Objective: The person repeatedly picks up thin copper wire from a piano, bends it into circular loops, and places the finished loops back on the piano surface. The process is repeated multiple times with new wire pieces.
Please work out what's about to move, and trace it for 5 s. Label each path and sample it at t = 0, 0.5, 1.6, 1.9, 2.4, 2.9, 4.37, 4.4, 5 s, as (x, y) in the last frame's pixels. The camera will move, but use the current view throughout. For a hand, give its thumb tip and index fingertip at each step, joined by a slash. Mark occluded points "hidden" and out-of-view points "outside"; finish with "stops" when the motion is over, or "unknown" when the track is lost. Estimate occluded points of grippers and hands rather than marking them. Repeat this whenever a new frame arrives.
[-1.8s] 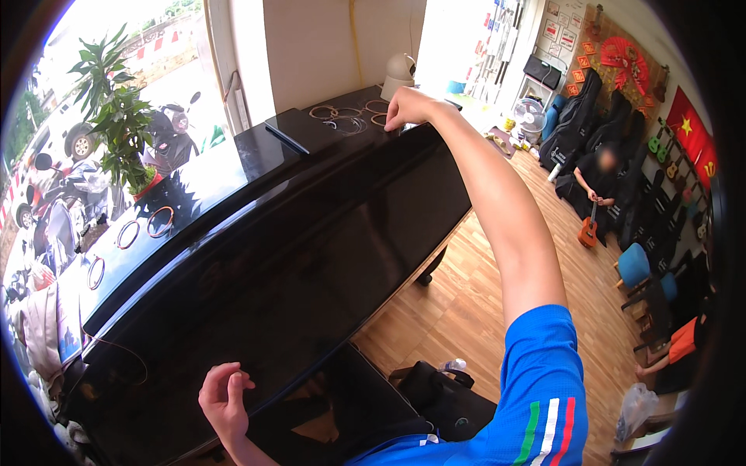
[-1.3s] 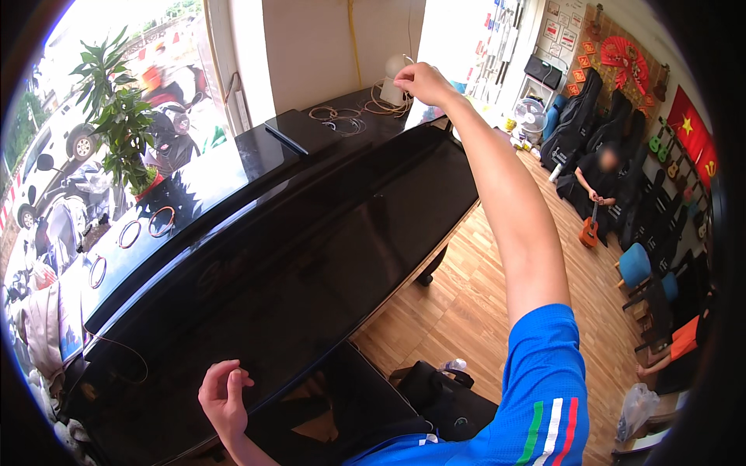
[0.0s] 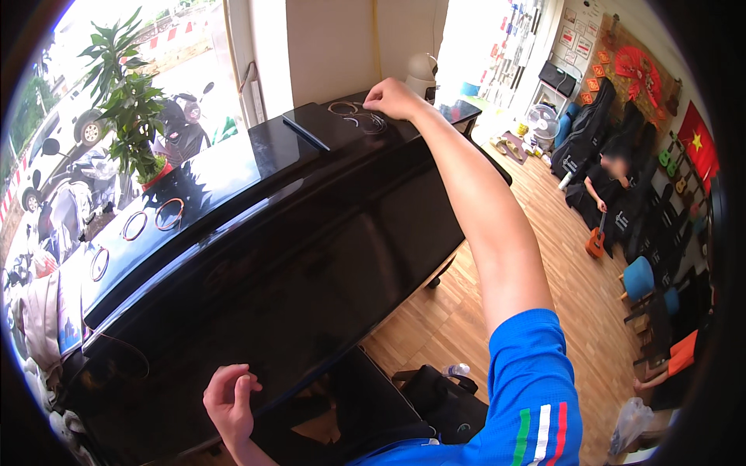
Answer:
coiled copper wire loop: (342, 108) (342, 108) (346, 84) (355, 73) (343, 81) (219, 350) stops
coiled copper wire loop: (362, 110) (385, 78) (384, 102) (384, 109) hidden hidden hidden hidden hidden
left hand: (245, 375)/(245, 368) (245, 374)/(247, 369) (241, 374)/(244, 368) (246, 375)/(247, 368) (242, 367)/(242, 359) (205, 343)/(212, 331) (204, 350)/(188, 325) (205, 350)/(188, 325) (199, 354)/(198, 339)
right hand: (363, 106)/(367, 104) (397, 70)/(396, 76) (343, 76)/(346, 77) (367, 62)/(363, 70) (351, 66)/(346, 77) (221, 328)/(219, 334) (233, 326)/(231, 326) (234, 326)/(231, 326) (231, 328)/(235, 334)

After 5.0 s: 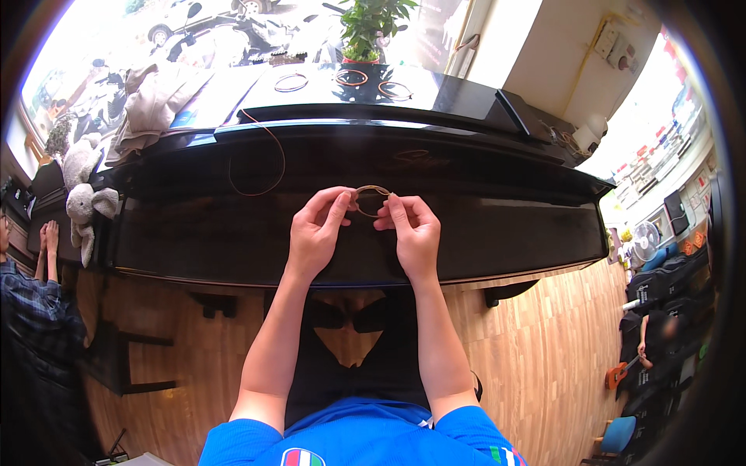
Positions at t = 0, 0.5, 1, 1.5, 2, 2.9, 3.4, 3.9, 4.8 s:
coiled copper wire loop: (372, 200) (362, 215) (369, 212) (367, 219) (366, 216) (373, 223) (369, 218) stops
left hand: (347, 200)/(352, 189) (362, 213)/(351, 203) (340, 199)/(353, 191) (355, 217)/(355, 205) (355, 213)/(355, 205) (359, 230)/(363, 215) (357, 217)/(362, 203) (345, 212)/(360, 202) (356, 217)/(359, 203)
right hand: (394, 198)/(387, 205) (383, 209)/(378, 211) (389, 205)/(383, 207) (383, 209)/(377, 208) stops

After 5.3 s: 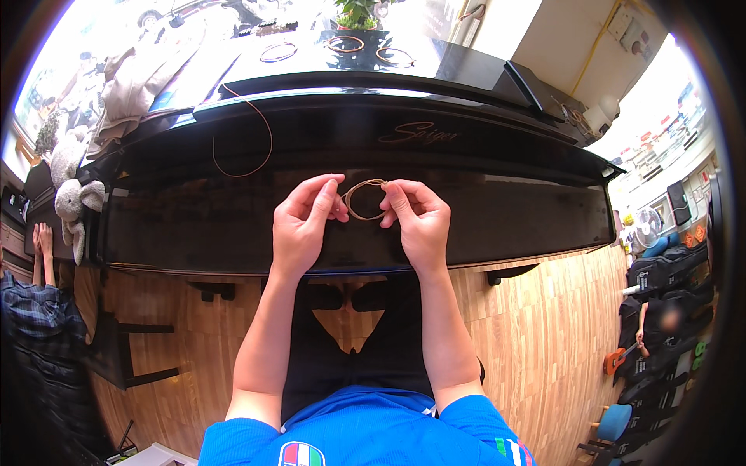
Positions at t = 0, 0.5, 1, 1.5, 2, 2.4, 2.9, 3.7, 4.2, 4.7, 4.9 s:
coiled copper wire loop: (366, 199) (368, 198) (358, 188) (380, 176) (577, 119) (567, 123) (576, 126) stops
loose curved copper wire: (272, 144) (272, 144) (272, 144) (272, 144) (272, 144) (272, 144) (272, 144) (272, 144) (273, 136) (231, 106) (234, 72)
left hand: (333, 187)/(343, 177) (344, 193)/(349, 185) (337, 189)/(338, 177) (331, 186)/(331, 173) (339, 190)/(338, 175) (340, 190)/(339, 174) (337, 190)/(337, 181) (247, 62)/(220, 87) (230, 75)/(224, 82) (228, 14)/(233, 20) outside
right hand: (389, 188)/(384, 185) (390, 187)/(384, 184) (378, 193)/(379, 186) (402, 180)/(395, 177) (588, 125)/(584, 129) (584, 125)/(583, 139) (382, 199)/(384, 184) (401, 189)/(399, 210) stops

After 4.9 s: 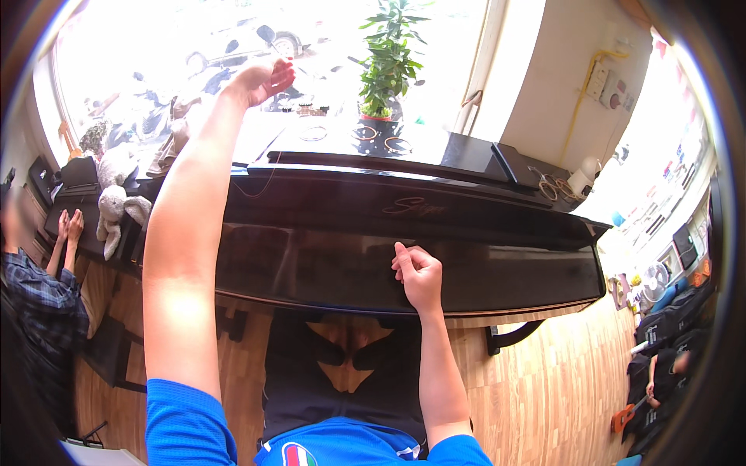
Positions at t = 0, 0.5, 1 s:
loose curved copper wire: (282, 146) (251, 112) hidden
left hand: (282, 62)/(293, 61) (275, 5)/outside (235, 62)/(266, 44)
right hand: (399, 247)/(395, 265) (397, 245)/(394, 259) (348, 208)/(430, 149)

